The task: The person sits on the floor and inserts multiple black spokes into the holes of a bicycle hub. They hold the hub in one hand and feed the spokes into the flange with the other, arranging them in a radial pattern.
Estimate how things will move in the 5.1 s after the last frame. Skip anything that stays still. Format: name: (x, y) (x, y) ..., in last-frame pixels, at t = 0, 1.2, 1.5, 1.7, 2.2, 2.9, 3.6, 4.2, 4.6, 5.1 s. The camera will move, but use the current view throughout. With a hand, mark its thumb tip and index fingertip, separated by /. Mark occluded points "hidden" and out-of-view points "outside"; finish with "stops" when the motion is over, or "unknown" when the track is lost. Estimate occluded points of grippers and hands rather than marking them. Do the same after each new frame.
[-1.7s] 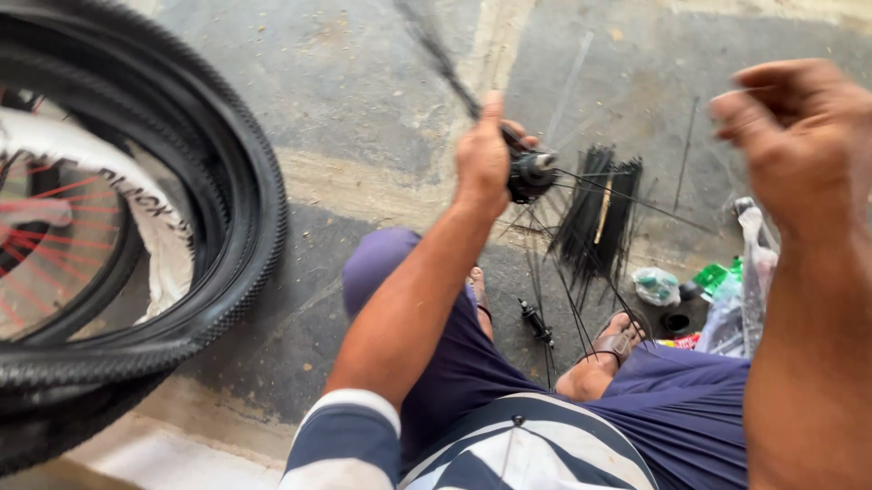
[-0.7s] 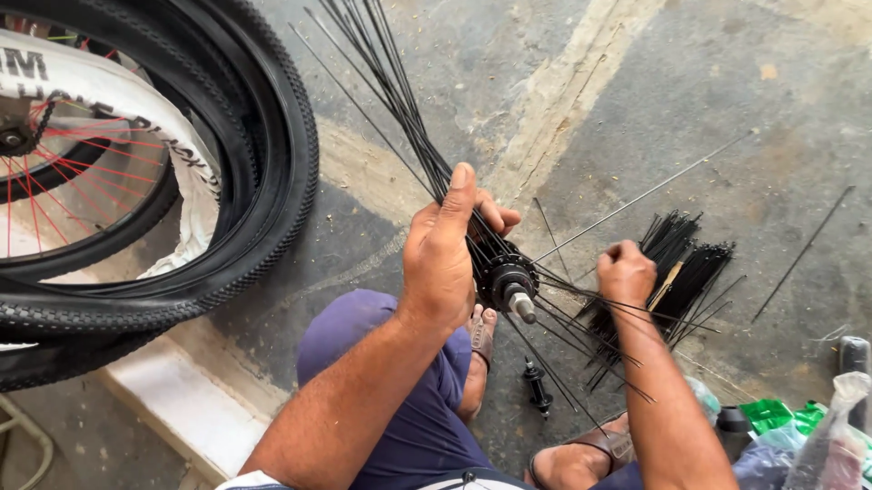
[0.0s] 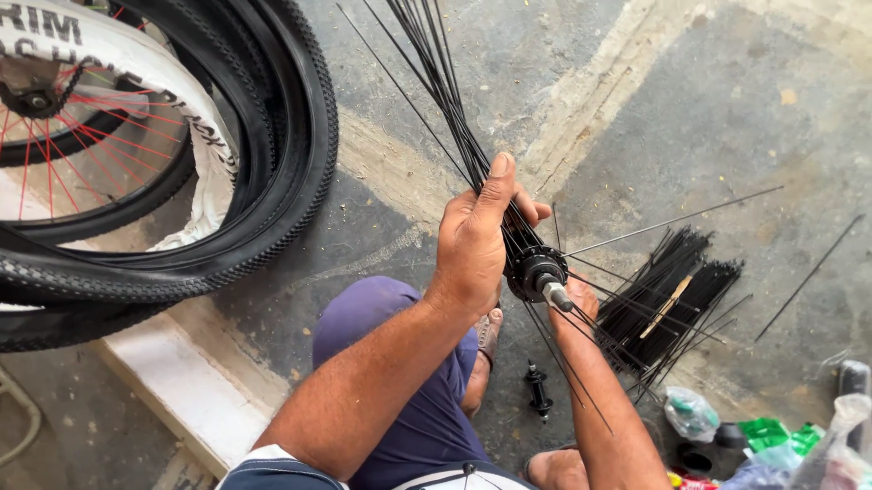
black bicycle hub threaded with spokes: (533, 271) (608, 292) (605, 291) (606, 294) (606, 285) (603, 282) (599, 275) (553, 255) (552, 256) (569, 252)
pair of black spokes: hidden outside (849, 451) (747, 321) outside (765, 489) (797, 472) hidden hidden hidden
left hand: (495, 163)/(524, 214) (569, 182)/(595, 233) (570, 184)/(596, 235) (575, 188)/(600, 238) (560, 176)/(596, 220) (554, 176)/(592, 219) (555, 169)/(588, 210) (507, 161)/(538, 199) (506, 161)/(539, 204) (521, 158)/(553, 197)
right hand: (552, 266)/(560, 266) (832, 449)/(823, 431) (724, 387)/(756, 387) (697, 368)/(697, 342) (646, 404)/(651, 404) (642, 387)/(651, 388) (646, 377)/(655, 370) outside (774, 312)/(782, 313) (761, 315)/(775, 308)

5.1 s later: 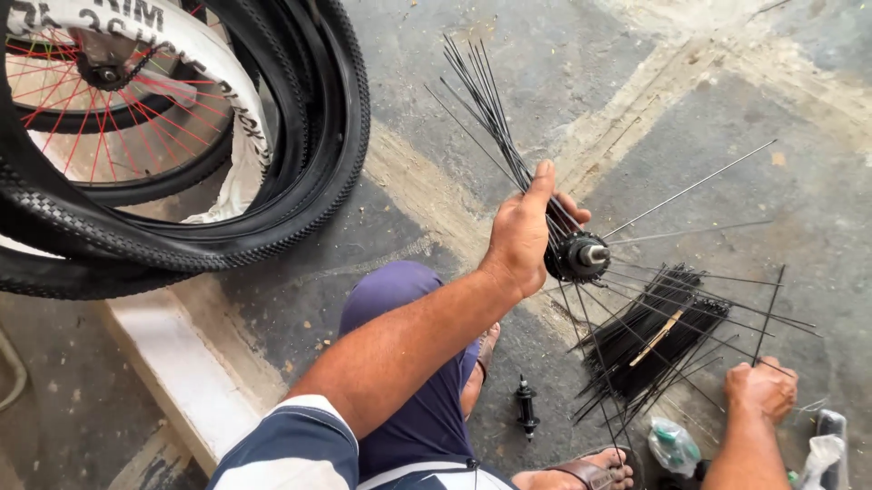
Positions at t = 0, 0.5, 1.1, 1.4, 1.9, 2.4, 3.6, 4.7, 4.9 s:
black bicycle hub threaded with spokes: (575, 255) (575, 260) (594, 266) (606, 282) (609, 288) (613, 287) (612, 287) (628, 483) outside
single black spoke: (768, 316) (759, 327) (695, 420) outside outside outside hidden hidden hidden
left hand: (542, 167)/(565, 205) (541, 166)/(568, 212) (564, 169)/(591, 222) (574, 183)/(597, 237) (574, 188)/(598, 246) (579, 186)/(603, 245) (579, 192)/(601, 240) outside outside
right hand: (744, 350)/(758, 346) (738, 347)/(766, 361) outside (675, 370)/(688, 368) (642, 383)/(646, 383) (615, 397)/(648, 406) (577, 425)/(633, 359) outside outside

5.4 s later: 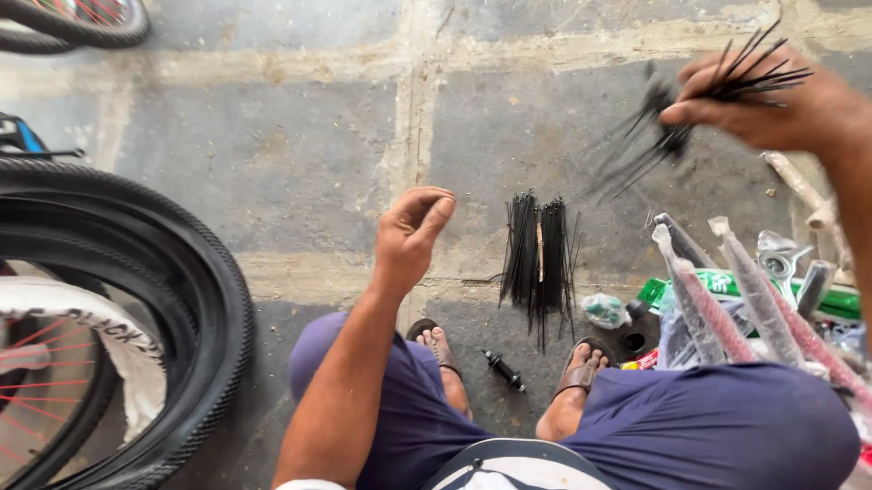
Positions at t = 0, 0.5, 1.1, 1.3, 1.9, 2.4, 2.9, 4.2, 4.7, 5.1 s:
black bicycle hub threaded with spokes: (668, 120) (648, 132) (647, 157) (647, 157) (651, 157) (649, 152) stops
small bunch of black spokes: hidden hidden hidden hidden hidden hidden hidden hidden (559, 255) (588, 258)
left hand: (454, 208)/(458, 202) (460, 207)/(460, 204) (461, 206)/(463, 205) (457, 211)/(460, 207) (461, 208)/(464, 207) (470, 207)/(473, 206) (472, 210)/(474, 210) (485, 196)/(486, 193) (463, 203)/(466, 201) (463, 207)/(466, 208)
right hand: (668, 118)/(677, 113) (622, 177)/(625, 181) (611, 216)/(614, 218) (607, 207)/(615, 199) (652, 156)/(642, 147) (639, 148)/(648, 132) (678, 144)/(703, 128) unknown

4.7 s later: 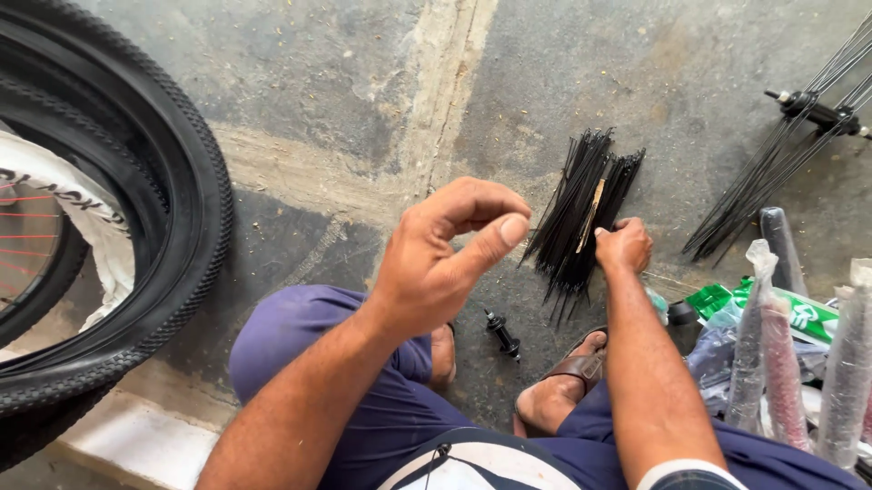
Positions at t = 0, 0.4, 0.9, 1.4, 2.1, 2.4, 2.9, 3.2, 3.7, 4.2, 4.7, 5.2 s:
small black bicycle hub: (501, 335) (501, 335) (501, 335) (500, 337) (519, 422) (495, 386) (450, 363) (451, 356) (398, 324) (406, 324) (410, 320) (419, 323)
small bunch of black spokes: (616, 231) (654, 253) (708, 260) outside outside outside outside (497, 290) (554, 322) (580, 373) (600, 439) (549, 396)
left hand: (517, 227)/(523, 213) (515, 225)/(520, 213) (539, 273)/(514, 265) (507, 314)/(489, 313) (548, 385)/(567, 347) (516, 359)/(531, 329) (479, 349)/(493, 317) (473, 330)/(493, 295) (414, 301)/(434, 263) (421, 305)/(445, 272) (424, 302)/(449, 267) (434, 304)/(455, 270)
right hand: (593, 220)/(623, 215) (643, 230)/(644, 232) (720, 221)/(707, 230) (830, 330)/(817, 328) outside outside (639, 479)/(605, 423) (504, 327)/(526, 323) (519, 325)/(510, 314) (547, 355)/(539, 336) (546, 403)/(537, 369) (488, 360)/(483, 334)

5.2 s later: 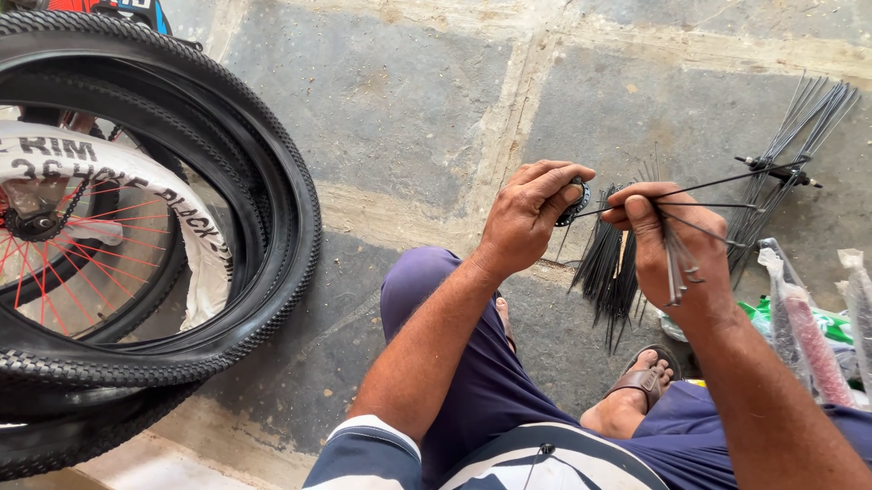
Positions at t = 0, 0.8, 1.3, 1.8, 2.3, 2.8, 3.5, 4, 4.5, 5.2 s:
small black bicycle hub: (571, 200) (575, 204) (575, 203) (577, 205) (572, 207) (579, 210) stops
small bunch of black spokes: (670, 218) (694, 211) (666, 235) (715, 193) (696, 211) (736, 182) (707, 178) (642, 177) (717, 172) (764, 200)
right hand: (629, 198)/(617, 197) (655, 178)/(636, 184) (632, 198)/(623, 190) (665, 178)/(649, 178) (651, 186)/(643, 183) (691, 168)/(685, 151) (678, 169)/(661, 156) (637, 185)/(627, 170) (680, 163)/(652, 164) (737, 179)/(711, 183)

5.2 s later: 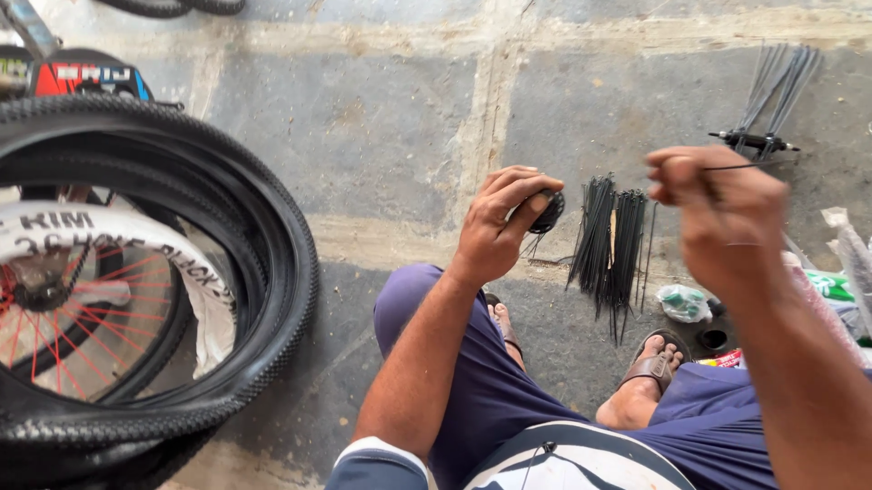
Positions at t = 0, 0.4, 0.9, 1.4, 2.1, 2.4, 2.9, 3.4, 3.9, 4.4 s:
small black bicycle hub: (544, 210) (548, 212) (537, 210) (535, 209) (533, 207) (537, 201) (546, 196) (540, 167) (549, 166) (552, 173)
small bunch of black spokes: (708, 177) (695, 209) (665, 203) (663, 190) (660, 172) (671, 168) hidden hidden hidden hidden
small bunch of black spokes: hidden hidden hidden hidden hidden hidden hidden hidden (668, 231) (726, 222)
left hand: (546, 198)/(556, 186) (563, 205)/(561, 189) (560, 203)/(554, 189) (557, 199)/(550, 190) (564, 198)/(555, 188) (565, 191)/(557, 182) (560, 189)/(556, 178) (541, 177)/(534, 161) (551, 176)/(545, 158) (561, 168)/(558, 153)
right hand: (679, 160)/(659, 168) (668, 197)/(654, 200) (627, 194)/(616, 198) (651, 181)/(635, 181) (639, 162)/(618, 178) (631, 168)/(611, 181) (637, 185)/(645, 163) (624, 235)/(650, 241) (655, 227)/(654, 229) (689, 202)/(690, 207)

